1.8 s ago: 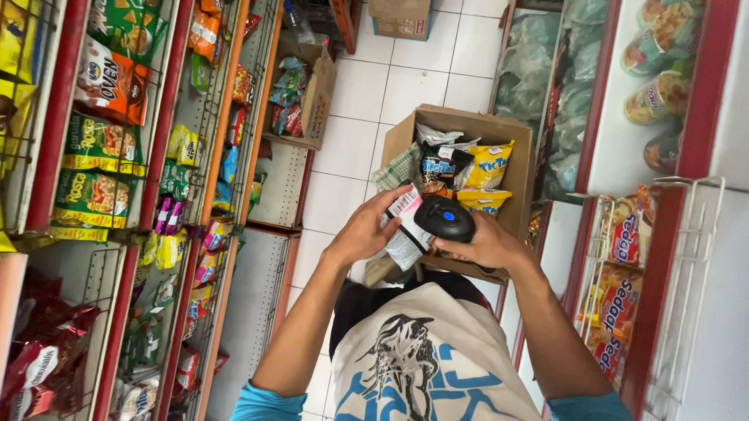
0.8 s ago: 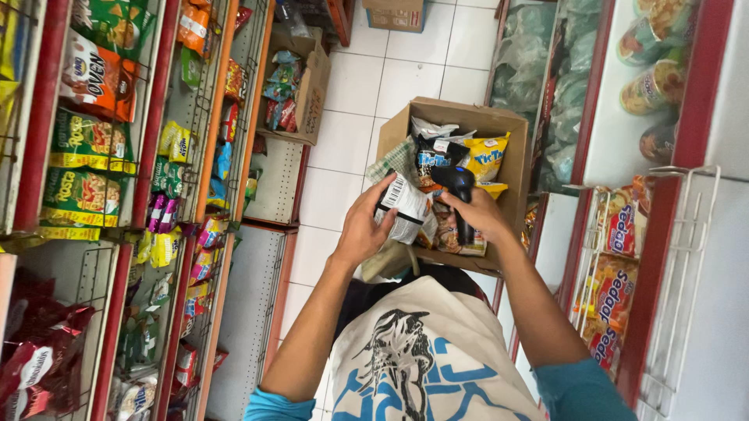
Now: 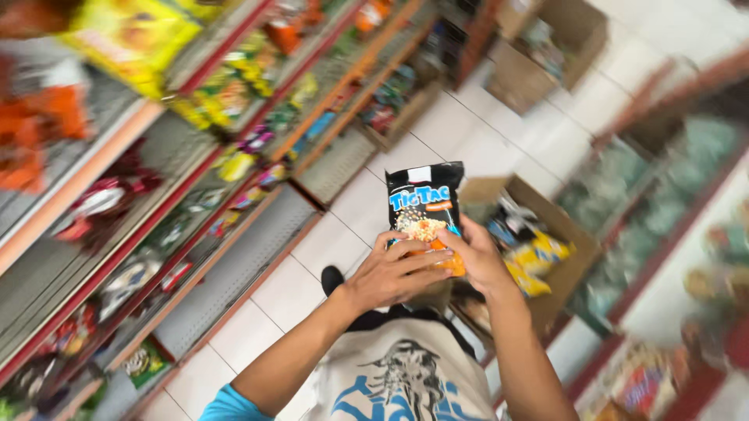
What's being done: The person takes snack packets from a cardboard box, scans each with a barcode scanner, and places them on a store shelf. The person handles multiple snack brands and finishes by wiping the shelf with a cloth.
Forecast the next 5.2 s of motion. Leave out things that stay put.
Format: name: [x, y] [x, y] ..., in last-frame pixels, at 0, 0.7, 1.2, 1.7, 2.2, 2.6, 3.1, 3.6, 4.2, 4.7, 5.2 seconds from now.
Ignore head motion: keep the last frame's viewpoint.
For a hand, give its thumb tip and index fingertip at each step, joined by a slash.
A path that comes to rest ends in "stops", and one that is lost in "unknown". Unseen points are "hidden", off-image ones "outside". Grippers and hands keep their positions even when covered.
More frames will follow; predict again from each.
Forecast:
black TicTac snack packet: [427, 218] outside outside outside outside outside outside hidden hidden hidden hidden
open cardboard box of snacks: [521, 255] [521, 255] [521, 255] [521, 255] [521, 255] [521, 255] [521, 255] [521, 255] [521, 255] [525, 285] [470, 291]
green checked cloth: [508, 189] [508, 189] [508, 189] [508, 189] [508, 189] [508, 189] [508, 189] [508, 189] [525, 240] [550, 277] [511, 293]
left hand: [415, 287]/[448, 272] [10, 336]/outside outside outside outside outside outside [272, 244]/[277, 241] [491, 245]/[494, 243] [524, 243]/[539, 248] [521, 239]/[511, 254]
right hand: [440, 232]/[432, 217] [90, 263]/[62, 218] outside outside outside outside outside [345, 218]/[338, 231] [491, 266]/[501, 266] [511, 285]/[519, 287] [473, 273]/[469, 285]

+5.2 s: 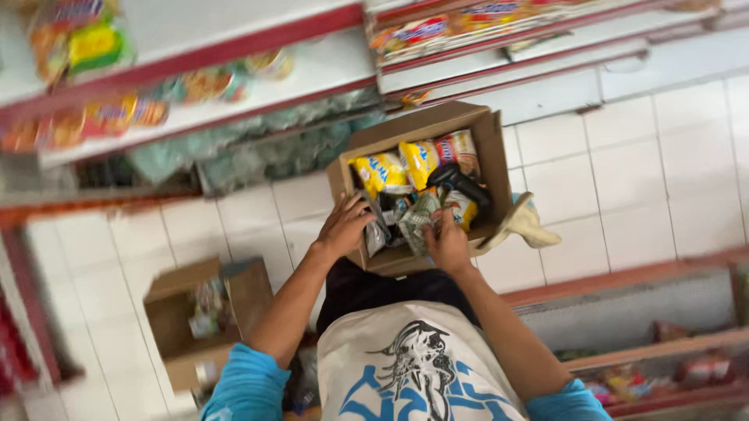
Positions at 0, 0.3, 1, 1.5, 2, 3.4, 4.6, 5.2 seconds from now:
open cardboard box of snacks: [421, 187] [462, 181] [481, 195] [506, 175] [549, 167] [628, 201] stops
green checked cloth: [419, 219] [458, 206] [496, 214] stops
beige wiping cloth: [523, 225] [523, 225] [523, 225] [523, 225] [523, 225] [685, 208] outside outside
blue spray bottle: [515, 199] [515, 199] [515, 199] [515, 199] hidden outside outside outside
left hand: [356, 233]/[371, 220] [373, 203]/[382, 202] [396, 208]/[433, 190] [418, 195]/[455, 158] [447, 181]/[485, 148] [607, 202]/[639, 196] [615, 318]/[691, 302] outside
right hand: [426, 226]/[436, 216] [438, 227]/[447, 224] [403, 240]/[444, 232] [430, 225]/[473, 216] [457, 211]/[500, 203] [643, 207]/[653, 219] [674, 411]/outside outside

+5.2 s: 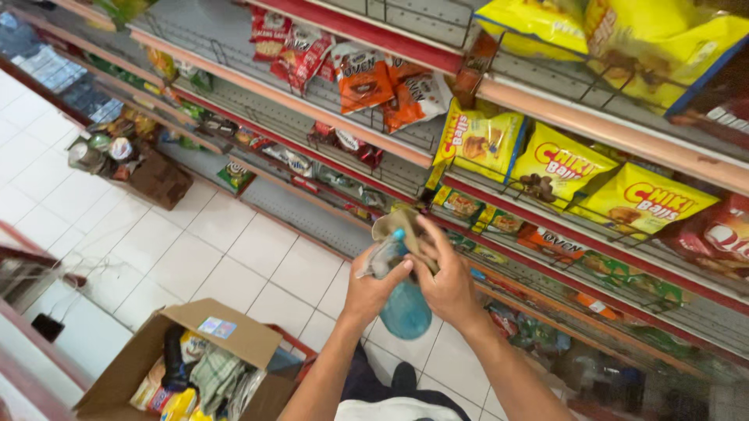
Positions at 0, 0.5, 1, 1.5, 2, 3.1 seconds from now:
beige wiping cloth: [404, 230] [386, 154] [469, 78] [386, 38] [419, 33] outside
blue spray bottle: [400, 292] [363, 198] [354, 127] [324, 89] [341, 91] [254, 65]
left hand: [410, 263]/[404, 250] [373, 170]/[374, 156] [387, 83]/[388, 90] [327, 59]/[320, 32] [353, 66]/[343, 39] [249, 37]/[247, 14]
right hand: [415, 257]/[420, 230] [387, 182]/[389, 156] [466, 112]/[480, 101] [370, 84]/[349, 39] [387, 82]/[363, 41] [282, 35]/outside

